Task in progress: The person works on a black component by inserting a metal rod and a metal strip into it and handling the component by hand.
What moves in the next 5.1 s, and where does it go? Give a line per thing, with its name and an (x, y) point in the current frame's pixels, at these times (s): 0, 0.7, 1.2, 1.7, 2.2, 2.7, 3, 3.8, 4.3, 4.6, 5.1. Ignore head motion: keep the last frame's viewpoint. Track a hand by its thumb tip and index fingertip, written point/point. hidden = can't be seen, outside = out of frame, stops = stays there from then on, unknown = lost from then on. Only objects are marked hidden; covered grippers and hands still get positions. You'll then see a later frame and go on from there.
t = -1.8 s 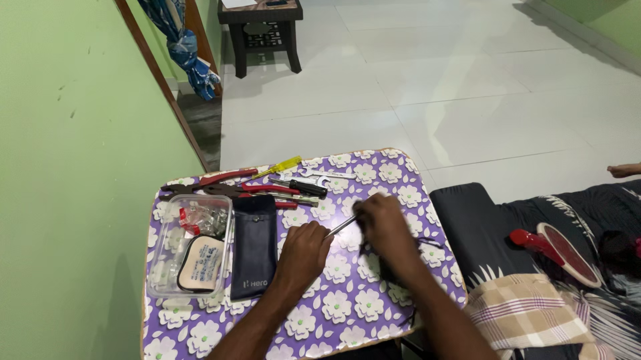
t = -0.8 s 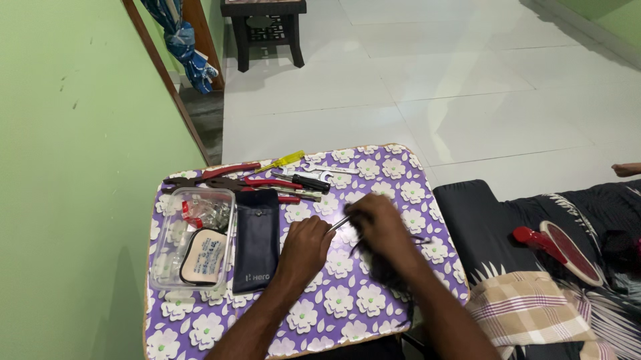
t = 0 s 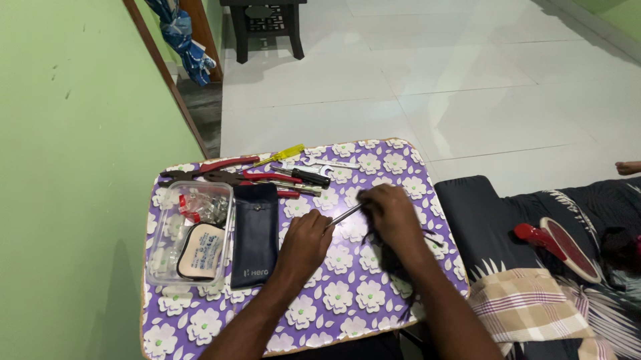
thin metal rod: (342, 217) (335, 220) (343, 215) (331, 222) (339, 220) (345, 218) (343, 218) (334, 206) (336, 221) stops
black frayed cloth: (383, 243) (367, 248) (380, 236) (357, 246) (373, 250) (384, 241) (384, 244) (364, 234) (362, 216) (366, 219) (368, 220)
right hand: (367, 205)/(360, 196) (350, 221)/(342, 211) (369, 204)/(365, 195) (343, 227)/(336, 214) (356, 215)/(349, 207) (371, 206)/(365, 197) (374, 204)/(364, 195) (353, 215)/(345, 203) (359, 212)/(350, 198) (389, 205)/(379, 188) (385, 203)/(380, 202)

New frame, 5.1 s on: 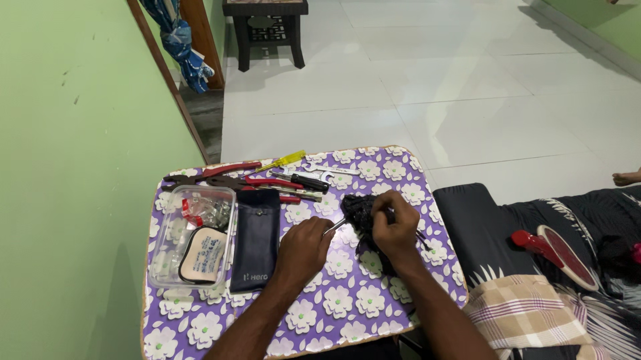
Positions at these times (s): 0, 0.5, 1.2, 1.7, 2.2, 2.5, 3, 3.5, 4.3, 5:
black frayed cloth: (365, 224) (365, 224) (381, 218) (349, 238) (368, 239) (350, 243) (371, 232) (360, 232) (348, 237) (361, 231)
right hand: (384, 208)/(379, 206) (396, 198)/(400, 229) (382, 199)/(380, 179) (344, 237)/(334, 219) (363, 230)/(349, 210) (347, 240)/(336, 224) (365, 220)/(354, 201) (359, 231)/(348, 209) (350, 232)/(335, 212) (358, 231)/(350, 208)

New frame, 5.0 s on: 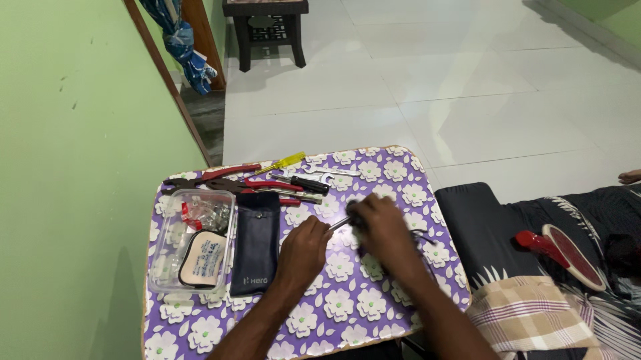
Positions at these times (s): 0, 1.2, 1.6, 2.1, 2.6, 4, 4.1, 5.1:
thin metal rod: (339, 225) hidden hidden (337, 212) (344, 226) hidden hidden hidden
black frayed cloth: (363, 234) (348, 243) (350, 245) (382, 223) (362, 226) (358, 249) (360, 245) (361, 259)
left hand: (330, 234)/(326, 232) (331, 237)/(329, 233) (330, 237)/(328, 234) (322, 221)/(317, 227) (341, 237)/(343, 223) (333, 237)/(334, 226) (333, 236)/(335, 224) (334, 241)/(329, 236)
right hand: (359, 233)/(351, 211) (350, 238)/(336, 221) (350, 236)/(333, 221) (387, 190)/(392, 178) (371, 197)/(374, 184) (344, 225)/(344, 215) (347, 221)/(345, 213) (336, 234)/(332, 222)

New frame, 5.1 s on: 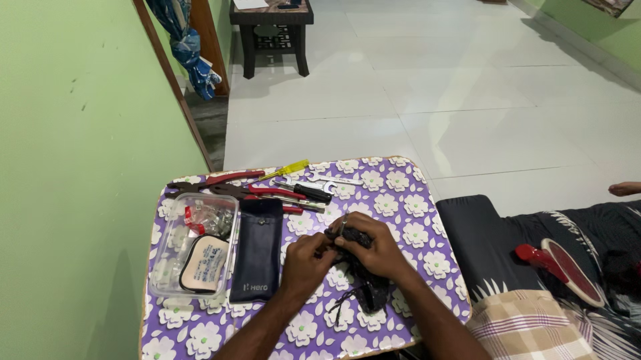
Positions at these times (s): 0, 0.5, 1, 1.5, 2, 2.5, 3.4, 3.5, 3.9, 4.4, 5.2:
thin metal rod: hidden (333, 233) (329, 234) (338, 238) (343, 233) (345, 234) (345, 227) (344, 228) (344, 228) (342, 233) (342, 233)
black frayed cloth: (363, 268) (364, 262) (358, 252) (363, 261) (377, 252) (369, 254) (377, 240) (376, 246) (374, 250) stops
left hand: (335, 249)/(330, 244) (338, 240)/(331, 220) (332, 239)/(330, 232) (336, 244)/(336, 238) (335, 243)/(331, 242) (346, 238)/(343, 237) (339, 240)/(337, 231) (338, 238)/(337, 229) (335, 237)/(331, 234) (338, 241)/(332, 238) (336, 244)/(332, 242)
right hand: (337, 243)/(334, 230) (357, 242)/(345, 222) (359, 233)/(347, 210) (351, 245)/(340, 227) (374, 223)/(361, 209) (368, 235)/(356, 214) (378, 216)/(367, 197) (373, 218)/(360, 201) (366, 227)/(356, 211) (358, 236)/(349, 220) (364, 238)/(353, 220)

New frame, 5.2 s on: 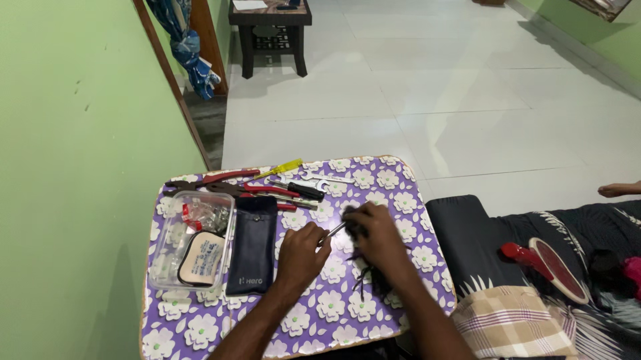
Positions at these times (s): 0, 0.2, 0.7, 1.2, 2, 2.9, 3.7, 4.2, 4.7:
black frayed cloth: (365, 250) (361, 259) (370, 251) (357, 259) (362, 251) (365, 240) (349, 248) (361, 235) (367, 240)
right hand: (357, 235)/(346, 217) (352, 237)/(338, 224) (363, 223)/(355, 213) (346, 239)/(335, 226) (350, 235)/(342, 221) (364, 236)/(354, 232) (347, 257)/(349, 252) (353, 226)/(348, 208) (367, 224)/(358, 206)

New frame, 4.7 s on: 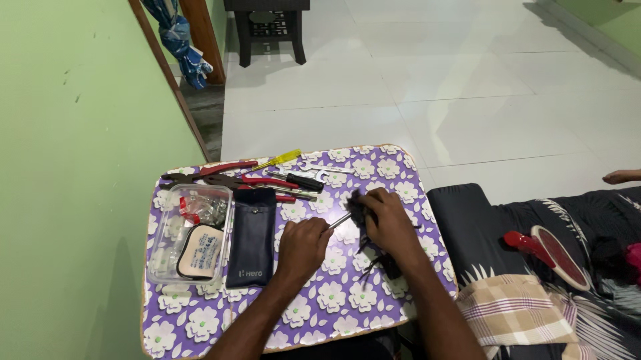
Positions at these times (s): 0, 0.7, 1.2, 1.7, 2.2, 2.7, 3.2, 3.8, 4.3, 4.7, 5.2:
black frayed cloth: (368, 230) (363, 233) (366, 230) (349, 235) (350, 238) (364, 233) (366, 227) (347, 231) (349, 241) (347, 240) (359, 241)
right hand: (367, 214)/(358, 196) (359, 221)/(348, 204) (363, 213)/(359, 198) (350, 231)/(337, 212) (351, 232)/(338, 211) (359, 221)/(351, 203) (366, 214)/(362, 194) (343, 222)/(338, 204) (342, 228)/(334, 215) (348, 231)/(333, 215) (355, 223)/(343, 206)

